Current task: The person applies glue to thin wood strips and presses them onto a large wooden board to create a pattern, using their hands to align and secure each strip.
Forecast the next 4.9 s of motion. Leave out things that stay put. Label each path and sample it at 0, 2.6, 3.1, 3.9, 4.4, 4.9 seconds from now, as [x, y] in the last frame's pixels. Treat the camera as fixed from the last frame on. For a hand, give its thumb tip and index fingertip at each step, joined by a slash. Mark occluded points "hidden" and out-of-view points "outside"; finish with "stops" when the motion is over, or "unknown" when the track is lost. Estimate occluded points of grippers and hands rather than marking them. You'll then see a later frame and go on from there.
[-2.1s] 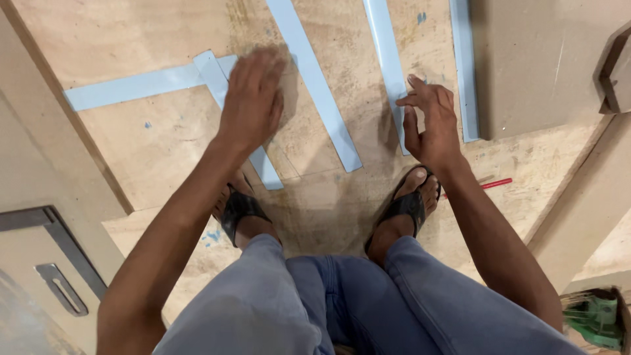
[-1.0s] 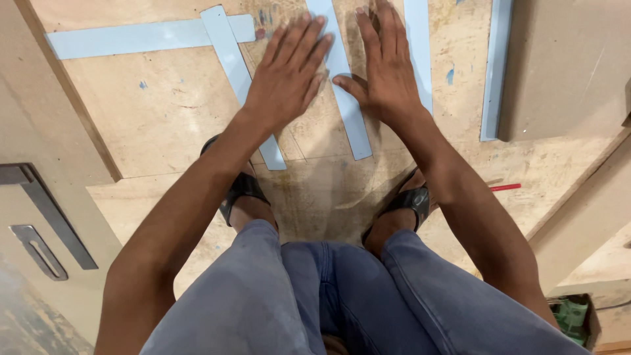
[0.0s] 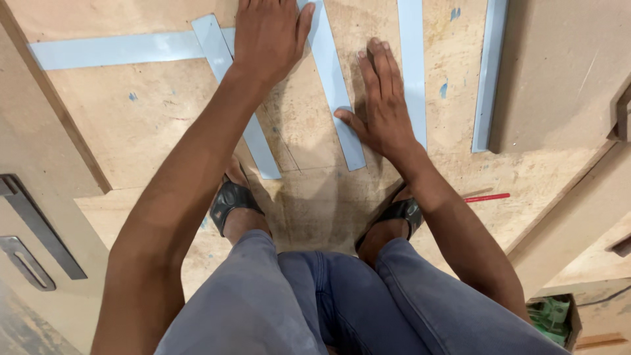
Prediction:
right hand: [331, 114]/[362, 54] [342, 160]/[365, 104] [346, 165]/[368, 110] [362, 92]/[374, 44] [376, 36]/outside [381, 48]/[387, 0]

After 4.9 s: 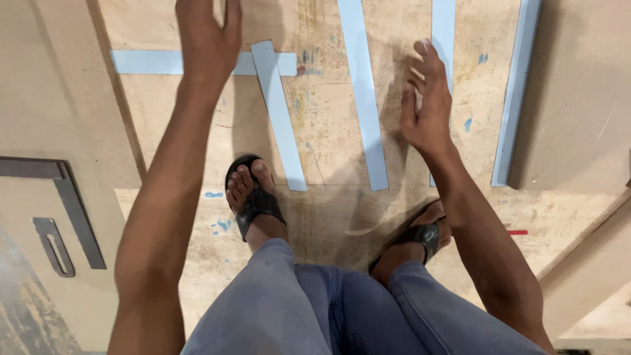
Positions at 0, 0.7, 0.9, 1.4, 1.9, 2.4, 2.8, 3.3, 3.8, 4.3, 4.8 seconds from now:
short light-blue strip with silvery back: [279, 116] [279, 116] [286, 120] [343, 179] [320, 215] stops
medium-length light-blue strip: [177, 62] [177, 62] [177, 62] [177, 62] [177, 62] [186, 90] [169, 96] [147, 76] [135, 69] [146, 73] [151, 73]
left hand: outside [295, 85]/[260, 78] [295, 83]/[268, 81] [314, 134]/[313, 134] [316, 190]/[307, 189] [230, 80]/[223, 43] [224, 85]/[218, 58] [228, 87]/[223, 62] [230, 84]/[224, 58] [231, 84]/[227, 59] [261, 92]/[261, 64]
right hand: [413, 83]/[425, 44] [391, 91]/[403, 54] [389, 90]/[402, 53] [399, 90]/[414, 54] [396, 97]/[411, 58] [380, 87]/[383, 47] [319, 89]/[314, 44] [298, 95]/[293, 47] [292, 95]/[284, 47] [293, 93]/[286, 37] [290, 93]/[283, 39]

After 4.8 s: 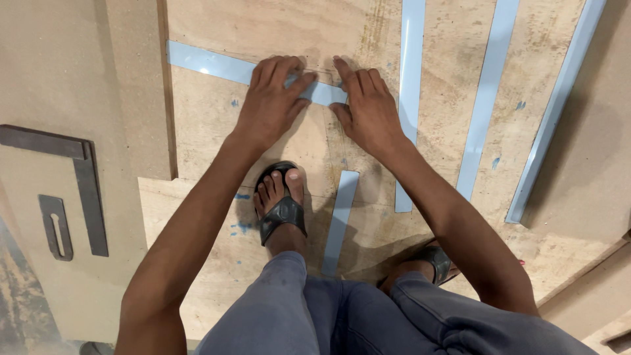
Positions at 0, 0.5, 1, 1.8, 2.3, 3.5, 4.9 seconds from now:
short light-blue strip with silvery back: [339, 223] [339, 223] [339, 223] [339, 223] [339, 223] [339, 223] [469, 172]
medium-length light-blue strip: [258, 75] [255, 74] [260, 64] [273, 16] hidden hidden outside
left hand: [306, 103]/[312, 77] [314, 100]/[317, 80] [322, 88]/[325, 66] [281, 15]/[295, 12] unknown
right hand: [334, 108]/[339, 57] [332, 107]/[337, 58] [342, 94]/[344, 48] [423, 59]/[441, 20] [479, 73]/[498, 49] [415, 170]/[423, 145] [466, 198]/[507, 183]

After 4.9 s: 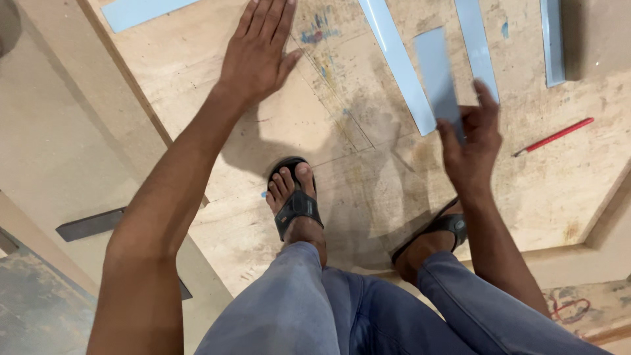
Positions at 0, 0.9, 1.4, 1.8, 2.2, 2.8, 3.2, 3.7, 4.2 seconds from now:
short light-blue strip with silvery back: [441, 91] [536, 66] [524, 58] [498, 94] [556, 52] outside outside outside outside
left hand: [307, 56]/[296, 3] [326, 93]/[321, 48] [301, 78]/[283, 39] [220, 97]/[176, 86] [249, 253]/[236, 239] [577, 8]/[578, 17] outside outside outside
right hand: [441, 121]/[475, 85] [514, 95]/[573, 61] [500, 98]/[556, 58] [486, 112]/[537, 76] [520, 90]/[582, 44] [592, 43]/outside outside outside unknown

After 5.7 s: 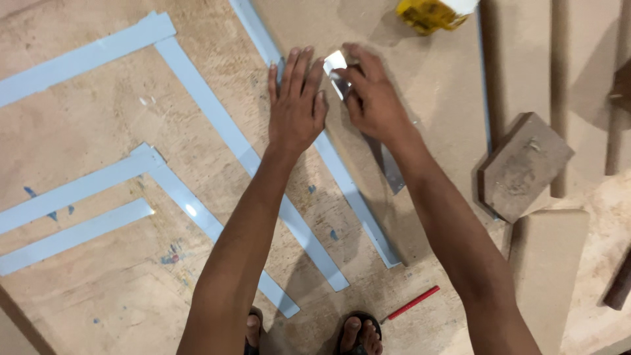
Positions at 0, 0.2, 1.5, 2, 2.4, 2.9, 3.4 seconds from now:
right hand: [354, 93]/[336, 72] [365, 109]/[343, 87] [401, 193]/[394, 164] [408, 200]/[404, 169] unknown

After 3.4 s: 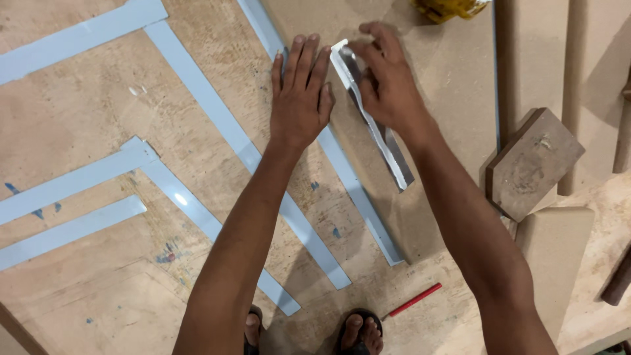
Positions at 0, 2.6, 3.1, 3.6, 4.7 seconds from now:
short light-blue strip with silvery back: [373, 116] [373, 116] [388, 134] [389, 139] [383, 141]
right hand: [373, 74]/[351, 49] [401, 191]/[449, 155] [387, 191]/[431, 163] [391, 192]/[441, 161] [391, 189]/[438, 156]

